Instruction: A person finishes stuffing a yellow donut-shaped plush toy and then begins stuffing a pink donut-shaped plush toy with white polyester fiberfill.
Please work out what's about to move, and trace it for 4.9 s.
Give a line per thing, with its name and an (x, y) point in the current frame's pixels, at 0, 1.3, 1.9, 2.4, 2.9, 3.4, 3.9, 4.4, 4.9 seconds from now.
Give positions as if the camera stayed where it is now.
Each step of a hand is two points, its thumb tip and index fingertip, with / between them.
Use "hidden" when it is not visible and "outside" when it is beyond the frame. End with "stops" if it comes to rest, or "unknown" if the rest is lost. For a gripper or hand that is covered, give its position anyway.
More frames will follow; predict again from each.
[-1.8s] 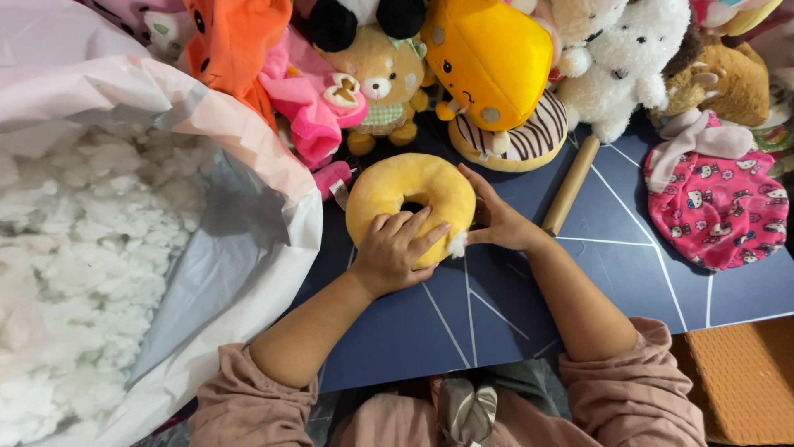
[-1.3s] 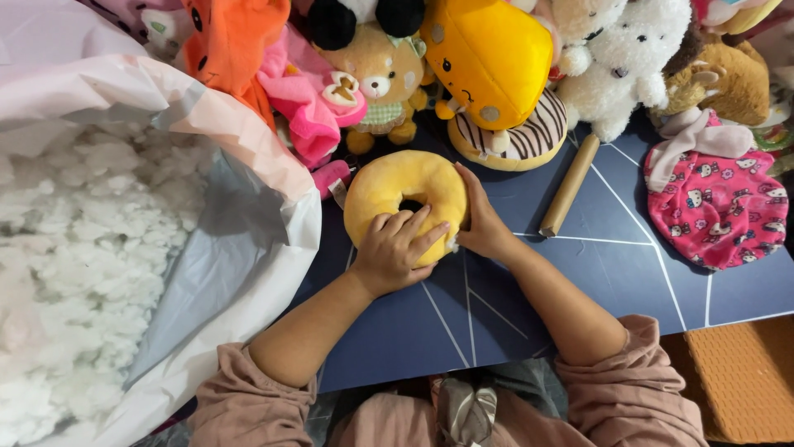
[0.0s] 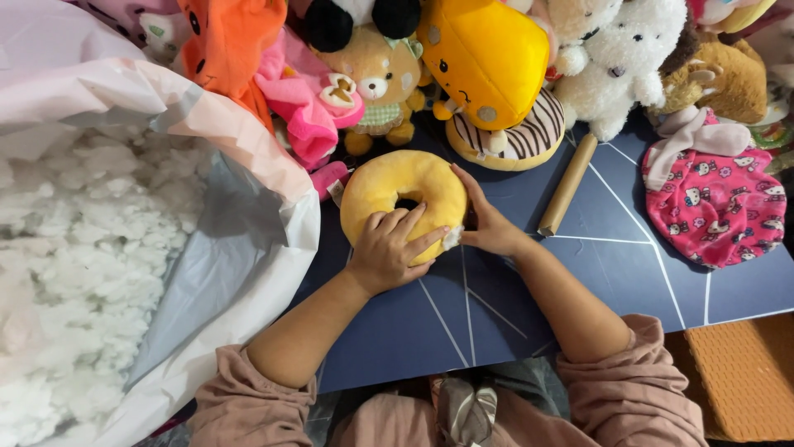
yellow donut plush with pink sprinkled top: (404, 206) (406, 205) (406, 206) (405, 206) (428, 225) (425, 227) (441, 222) (433, 218) (432, 237)
left hand: (435, 256)/(449, 228) (437, 257)/(451, 228) (436, 258)/(449, 228) (426, 258)/(434, 216) (430, 266)/(418, 206) (420, 249)/(415, 218) (440, 286)/(407, 215) (384, 220)/(381, 179) (377, 223)/(382, 182)
right hand: (459, 239)/(453, 166) (446, 228)/(456, 161) (448, 238)/(455, 166) (459, 261)/(463, 164) (447, 277)/(460, 191) (442, 271)/(456, 216) (509, 213)/(484, 209) (479, 170)/(460, 178) (458, 195)/(447, 185)

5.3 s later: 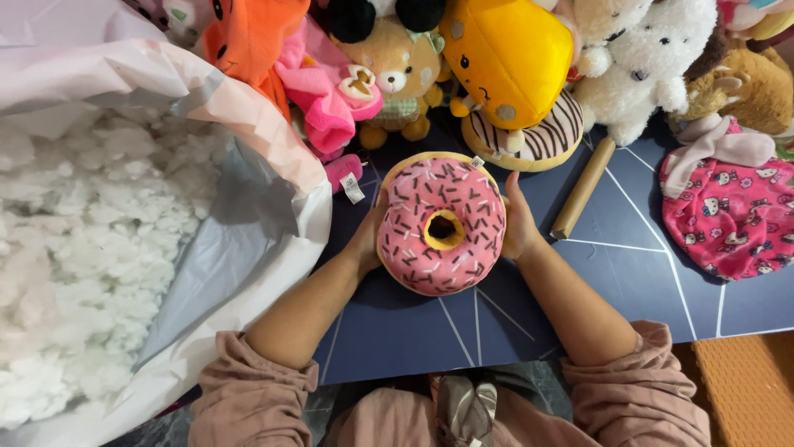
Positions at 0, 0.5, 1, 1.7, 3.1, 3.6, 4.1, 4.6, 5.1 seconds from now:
yellow donut plush with pink sprinkled top: (442, 225) (446, 229) (447, 240) (444, 189) (441, 241) (440, 217) (442, 220) (437, 232) (442, 217)
left hand: (383, 200)/(394, 161) (415, 235)/(400, 169) (418, 237)/(415, 180) (362, 198)/(369, 178) (369, 208)/(388, 206) (381, 189)/(403, 191) (384, 183)/(408, 195) (388, 187)/(408, 190) (416, 214)/(391, 161)
right hand: (475, 196)/(468, 171) (469, 227)/(473, 161) (481, 215)/(468, 159) (496, 185)/(496, 155) (512, 186)/(461, 179) (489, 214)/(489, 160) (462, 226)/(470, 171) (463, 200)/(457, 184) (480, 191)/(478, 163)

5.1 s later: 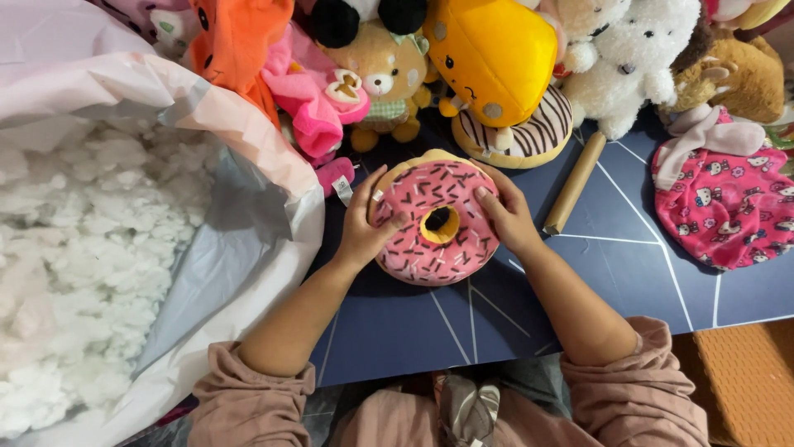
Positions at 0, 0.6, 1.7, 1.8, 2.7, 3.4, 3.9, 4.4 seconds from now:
yellow donut plush with pink sprinkled top: (437, 220) (438, 241) (434, 211) (443, 215) (438, 220) (428, 205) (431, 208) (427, 202)
left hand: (411, 217)/(384, 165) (409, 221)/(398, 203) (384, 194)/(361, 167) (395, 207)/(378, 160) (404, 222)/(386, 172) (394, 200)/(376, 176) (409, 215)/(383, 176) (385, 197)/(374, 169)
right hand: (474, 192)/(471, 164) (467, 209)/(460, 195) (459, 211)/(478, 157) (469, 212)/(487, 146) (464, 214)/(469, 166) (452, 207)/(464, 168) (439, 219)/(445, 199) (560, 149)/(554, 172)

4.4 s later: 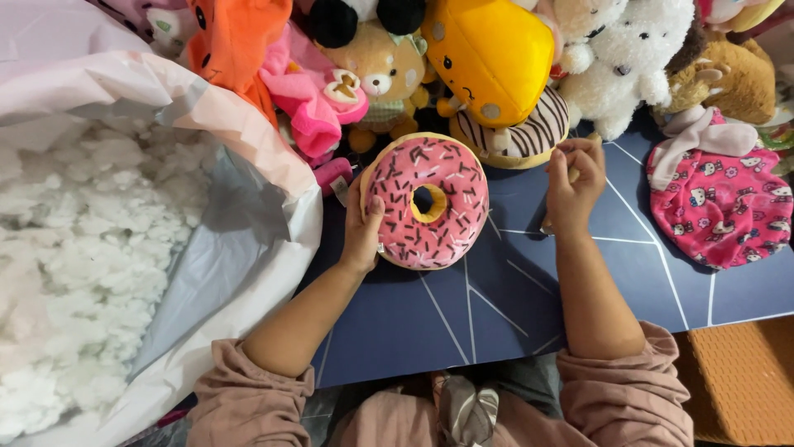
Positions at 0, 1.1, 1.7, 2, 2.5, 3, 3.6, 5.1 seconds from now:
yellow donut plush with pink sprinkled top: (426, 201) (439, 215) (438, 224) (436, 226) (414, 199) (414, 201) (414, 199) (444, 194)
left hand: (384, 196)/(372, 168) (359, 193)/(390, 174) (356, 194)/(393, 178) (359, 190)/(399, 175) (344, 187)/(391, 176) (344, 179)/(395, 173) (343, 180)/(399, 177) (406, 214)/(362, 169)
right hand: (557, 149)/(552, 172) (511, 184)/(461, 164) (504, 200)/(465, 163) (499, 206)/(467, 158) (508, 212)/(489, 147) (435, 250)/(433, 205) (429, 277)/(424, 204) (510, 188)/(475, 182)

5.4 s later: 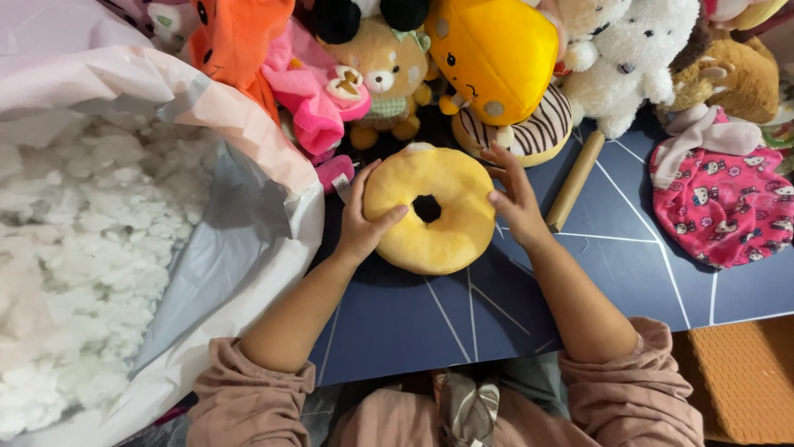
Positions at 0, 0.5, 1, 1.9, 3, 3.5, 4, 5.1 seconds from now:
yellow donut plush with pink sprinkled top: (429, 209) (441, 237) (448, 236) (438, 197) (438, 204) (441, 210) (441, 212) (450, 196)
left hand: (407, 205)/(374, 154) (410, 218)/(397, 180) (404, 210)/(397, 172) (413, 219)/(373, 157) (415, 224)/(379, 161) (418, 233)/(384, 163) (420, 237)/(385, 164) (424, 238)/(388, 176)
right hand: (488, 192)/(496, 143) (501, 192)/(478, 186) (470, 201)/(469, 163) (472, 184)/(471, 169) (500, 199)/(475, 165) (477, 209)/(475, 171) (474, 212)/(478, 174) (506, 168)/(509, 176)

